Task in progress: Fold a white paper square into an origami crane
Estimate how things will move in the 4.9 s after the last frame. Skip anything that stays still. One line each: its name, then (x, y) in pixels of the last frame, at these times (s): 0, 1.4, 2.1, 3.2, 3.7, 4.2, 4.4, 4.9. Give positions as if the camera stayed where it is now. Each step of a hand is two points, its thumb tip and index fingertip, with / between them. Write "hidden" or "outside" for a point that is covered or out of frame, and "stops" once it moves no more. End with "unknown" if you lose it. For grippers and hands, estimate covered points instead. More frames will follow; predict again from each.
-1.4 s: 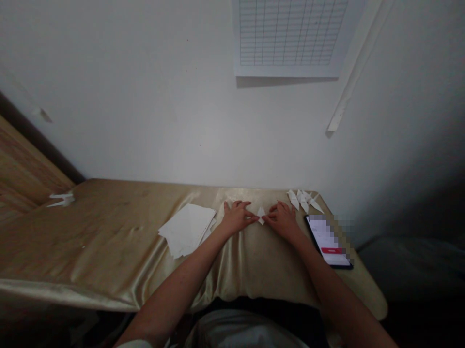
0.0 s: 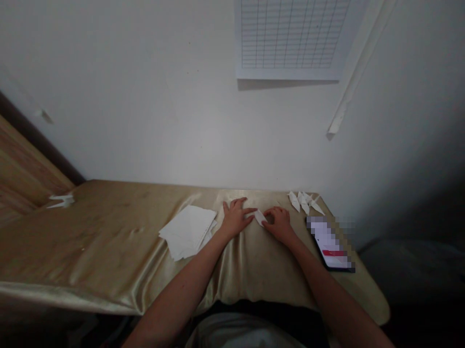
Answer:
left hand: (253, 218)/(257, 210) (258, 221)/(256, 217) (258, 221)/(256, 214) (257, 222)/(258, 221) stops

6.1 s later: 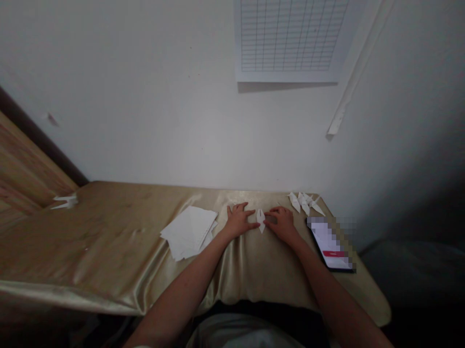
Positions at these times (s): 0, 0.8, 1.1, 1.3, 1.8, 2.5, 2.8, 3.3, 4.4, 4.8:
partly folded white paper crane: (262, 220) (262, 211) (263, 210) (263, 210) (263, 214) (262, 218) (261, 223) stops
left hand: (259, 226)/(256, 212) (262, 214)/(265, 207) (262, 214)/(264, 208) (262, 214)/(264, 209) (262, 215)/(262, 212) (261, 219)/(261, 216) stops
right hand: (265, 221)/(264, 214) (268, 211)/(266, 210) (266, 211)/(265, 210) (266, 211)/(265, 210) (264, 213)/(263, 213) (265, 214)/(265, 215) (265, 215)/(264, 215) stops

